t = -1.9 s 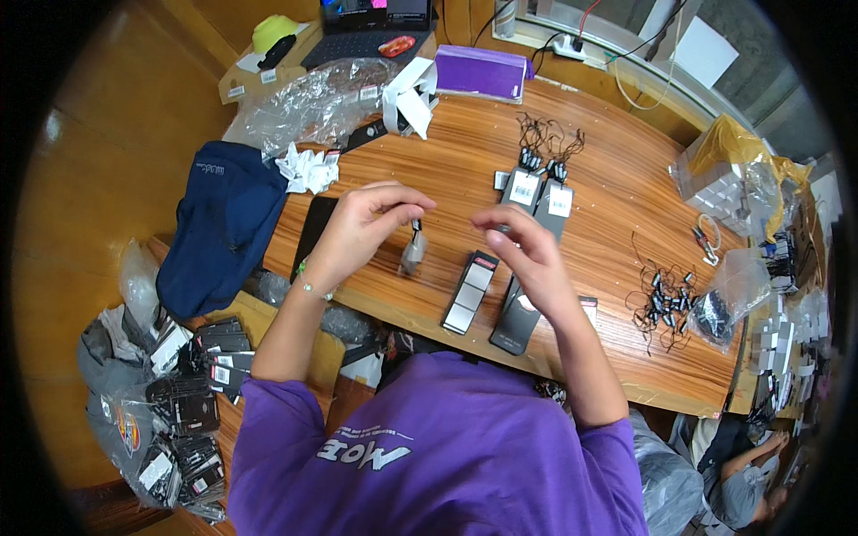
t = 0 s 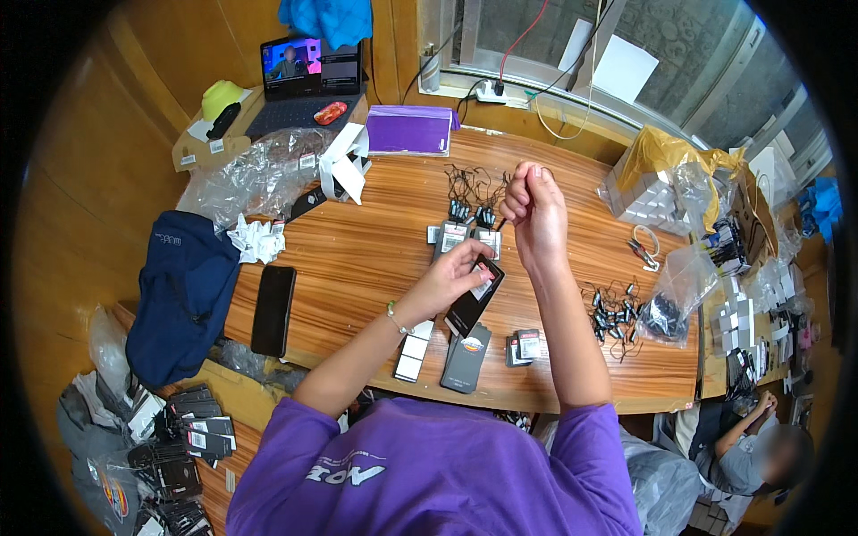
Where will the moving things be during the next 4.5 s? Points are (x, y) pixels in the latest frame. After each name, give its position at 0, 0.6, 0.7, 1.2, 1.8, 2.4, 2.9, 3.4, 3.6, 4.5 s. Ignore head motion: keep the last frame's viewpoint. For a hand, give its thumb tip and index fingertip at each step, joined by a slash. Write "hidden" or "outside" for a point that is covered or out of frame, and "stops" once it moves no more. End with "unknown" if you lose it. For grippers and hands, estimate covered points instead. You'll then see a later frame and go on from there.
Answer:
black and white hang tag set with cord: (473, 296) (487, 253) stops
black logo hang tag: (465, 358) (465, 358) (465, 358) (465, 358) (466, 353) (459, 353) (473, 345) (475, 342) (501, 344) (479, 289)
small barcode tag: (528, 344) (528, 344) (528, 344) (528, 344) (528, 340) (524, 342) (474, 329) (478, 331) (510, 337) (482, 286)
black cord with plastic seal: hidden hidden hidden hidden hidden hidden (598, 295) (615, 290) (562, 306) (512, 294)
left hand: (483, 266)/(490, 249) (490, 237)/(485, 222) (487, 238)/(481, 219) (421, 318)/(411, 284) (466, 360)/(474, 317) (464, 343)/(468, 323) (469, 333)/(472, 310) (474, 332)/(477, 314) (502, 334)/(507, 321) (471, 292)/(475, 276)
right hand: (537, 165)/(523, 175) (506, 117)/(494, 126) (497, 125)/(485, 133) (476, 153)/(471, 159) (533, 327)/(530, 304) (530, 335)/(525, 326) (599, 290)/(600, 291) (616, 282)/(622, 276) (568, 294)/(575, 284) (520, 298)/(524, 279)

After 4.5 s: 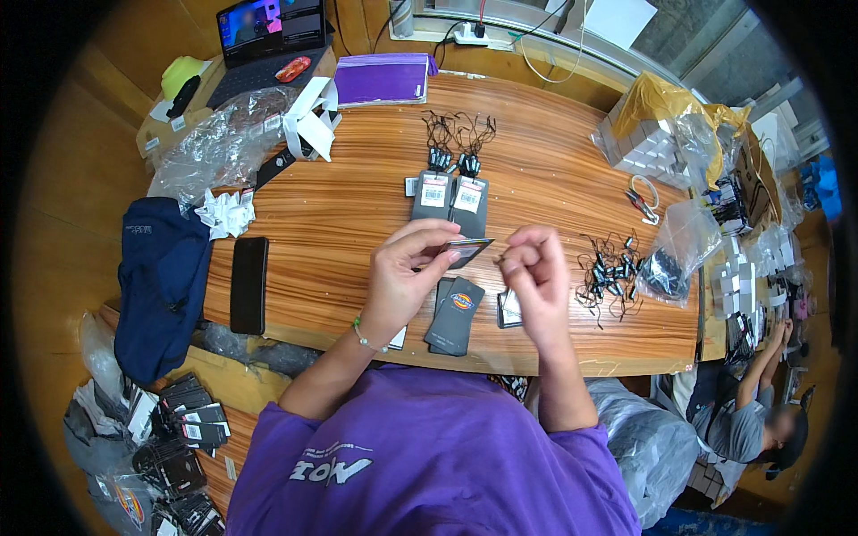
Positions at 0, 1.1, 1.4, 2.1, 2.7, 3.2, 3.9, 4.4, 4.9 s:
black logo hang tag: (463, 253) (475, 249) (426, 214) (478, 270) (464, 270) (458, 264) (449, 290) (454, 269) (448, 280)
small barcode tag: (465, 249) hidden hidden (478, 258) (466, 261) (458, 262) (450, 282) (456, 268) hidden
black cord with plastic seal: (500, 259) (488, 260) (476, 251) (485, 241) (458, 240) (454, 242) (443, 235) (456, 240) (459, 257)
left hand: (454, 256)/(458, 239) (463, 271)/(471, 259) (458, 266)/(470, 256) (475, 266)/(472, 250) (451, 248)/(454, 237) (438, 245)/(444, 235) (422, 233)/(427, 231) (440, 238)/(440, 236) (447, 254)/(445, 254)
right hand: (510, 262)/(513, 240) (485, 259)/(496, 237) (486, 254)/(476, 246) (564, 190)/(555, 184) (578, 213)/(572, 195) (481, 256)/(491, 227) (470, 254)/(482, 228) (473, 256)/(483, 231) (468, 267)/(475, 244)

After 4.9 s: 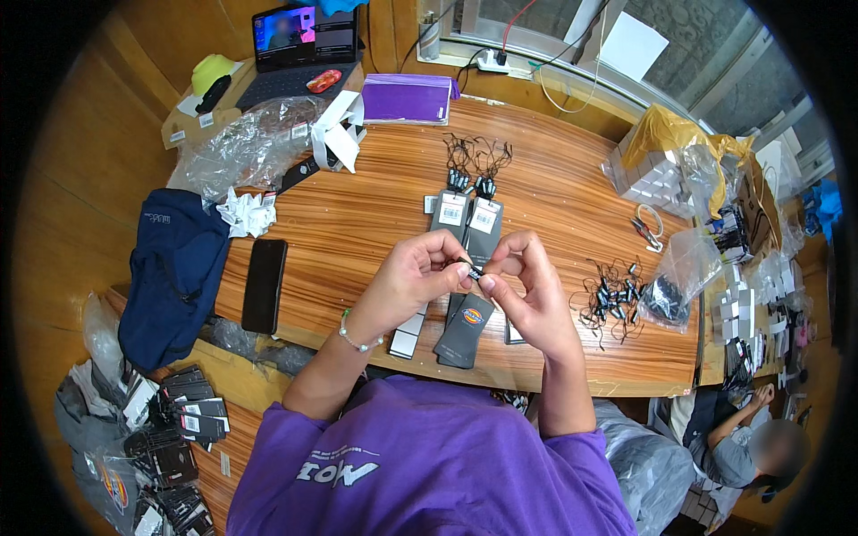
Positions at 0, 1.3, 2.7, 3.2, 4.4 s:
black logo hang tag: (463, 293) (470, 283) (489, 240) stops
small barcode tag: hidden (479, 273) (487, 217) stops
black cord with plastic seal: (475, 272) (526, 224) (490, 187) hidden hidden
black logo hang tag: (464, 331) (464, 331) (464, 331) (470, 334) (483, 321)
small barcode tag: (527, 316) (527, 316) (527, 316) (533, 326) (509, 325)
left hand: (467, 266)/(465, 266) (472, 270)/(461, 229) (416, 282)/(400, 240) (467, 329)/(482, 286) (452, 294)/(458, 278)
right hand: (485, 279)/(493, 259) (524, 219)/(503, 225) (484, 124)/(482, 129) (535, 290)/(543, 278) (494, 312)/(502, 292)

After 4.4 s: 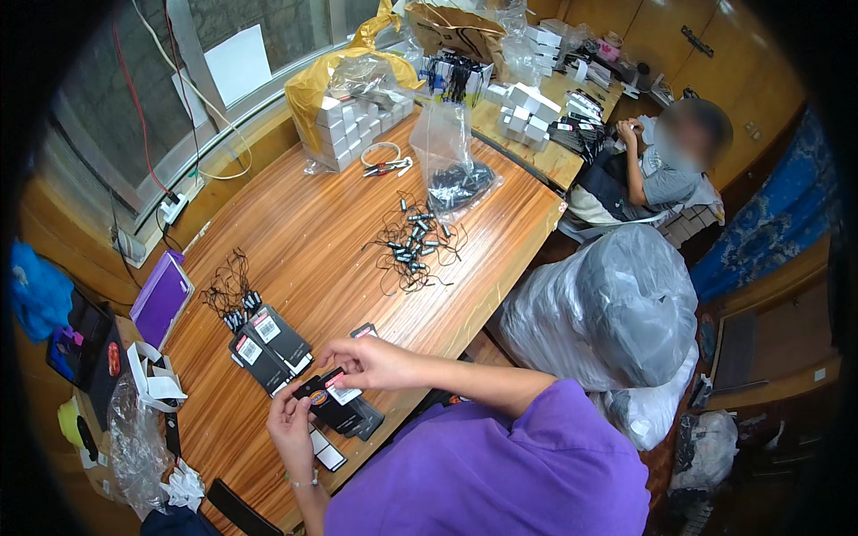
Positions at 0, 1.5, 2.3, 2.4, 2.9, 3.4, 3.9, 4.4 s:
black logo hang tag: (330, 403) (301, 348) (256, 372) (260, 364) (270, 368) (249, 318) (195, 305) (207, 305)
small barcode tag: (342, 389) (290, 349) hidden hidden hidden hidden (177, 312) (185, 313)
black cord with plastic seal: hidden (358, 214) hidden hidden hidden hidden (218, 272) hidden
left hand: (309, 400)/(300, 385) (293, 344)/(297, 338) (227, 360)/(219, 367) (226, 354)/(220, 368) (210, 353)/(213, 368) (238, 313)/(230, 307) (198, 299)/(187, 290) (211, 297)/(202, 287)
right hand: (333, 384)/(324, 364) (363, 216)/(359, 214) (234, 287)/(212, 301) (245, 290)/(208, 293) (231, 254)/(212, 243) (250, 187)/(238, 191) (224, 276)/(228, 270) (222, 285)/(230, 283)

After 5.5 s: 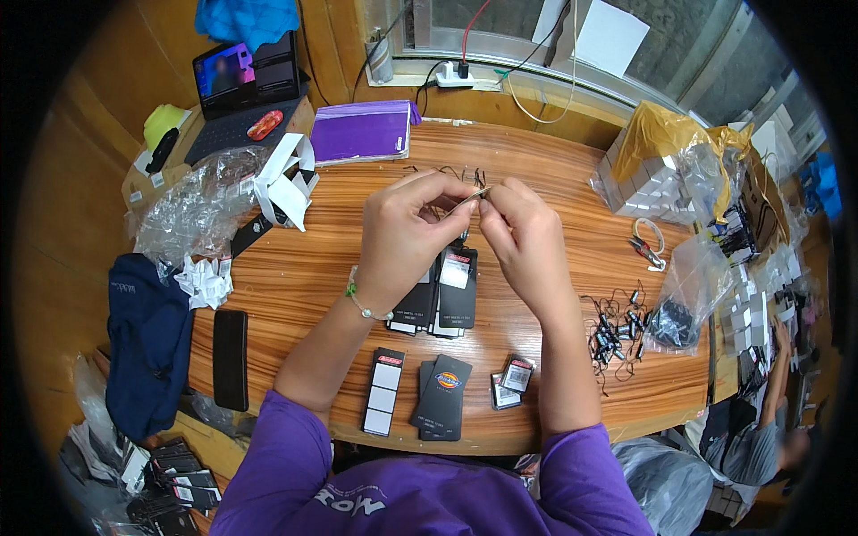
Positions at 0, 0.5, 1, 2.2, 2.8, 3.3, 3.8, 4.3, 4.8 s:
black logo hang tag: (464, 209) (469, 206) (466, 214) (503, 289) (571, 271) (526, 267) (499, 258) (484, 257) (461, 262)
small barcode tag: hidden hidden (475, 202) (503, 277) (516, 269) (528, 262) hidden hidden hidden
black cord with plastic seal: hidden hidden (516, 248) (521, 276) (585, 277) (553, 265) (525, 255) (501, 258) (484, 255)
narrow tag with white panels: (383, 391) (383, 391) (383, 391) (383, 391) (389, 391) (486, 235) (477, 238) (495, 206) (426, 157)
left hand: (469, 205)/(471, 191) (473, 205)/(475, 191) (472, 201)/(472, 182) (470, 274)/(474, 244) (384, 376)/(392, 340) (466, 203)/(451, 167) (498, 216)/(498, 195) (496, 219)/(497, 200) (478, 218)/(489, 203)
right hand: (485, 209)/(496, 215) (487, 200)/(491, 213) (497, 190)/(513, 192) (606, 170)/(589, 175) (628, 189)/(616, 164) (535, 195)/(540, 182) (523, 200)/(534, 197) (523, 196)/(536, 191) (519, 196)/(506, 185)

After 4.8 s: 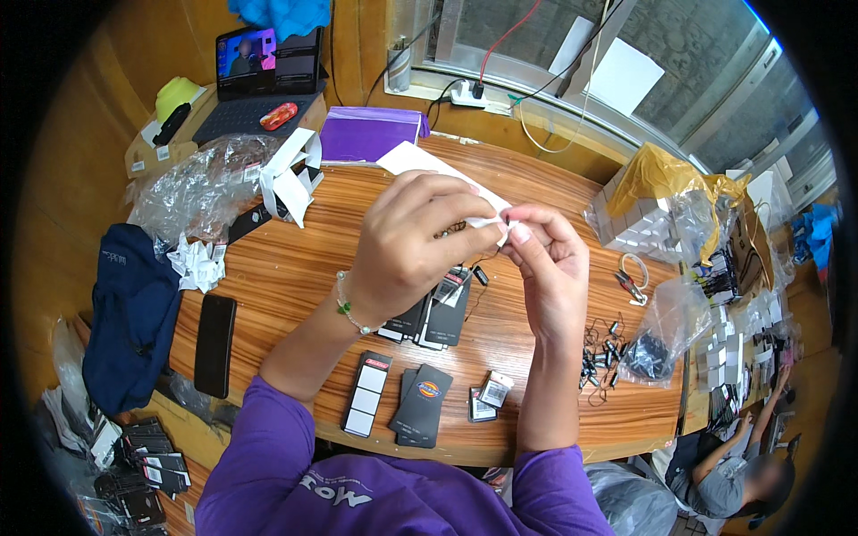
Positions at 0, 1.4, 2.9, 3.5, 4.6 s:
black logo hang tag: (459, 280) (517, 330) (495, 283) (470, 298) (486, 258)
small barcode tag: hidden hidden (495, 279) (473, 290) (506, 244)
black cord with plastic seal: (480, 276) (541, 288) (496, 250) (499, 257) (574, 203)
narrow tag with white panels: (442, 181) (552, 301) (493, 285) hidden (462, 300)
left hand: (479, 242)/(492, 229) (531, 303)/(540, 276) (487, 240)/(490, 224) (494, 248)/(487, 234) (495, 257)/(506, 191)
right hand: (520, 226)/(509, 214) (633, 227)/(628, 221) (507, 258)/(519, 225) (507, 256)/(507, 218) (580, 201)/(557, 186)

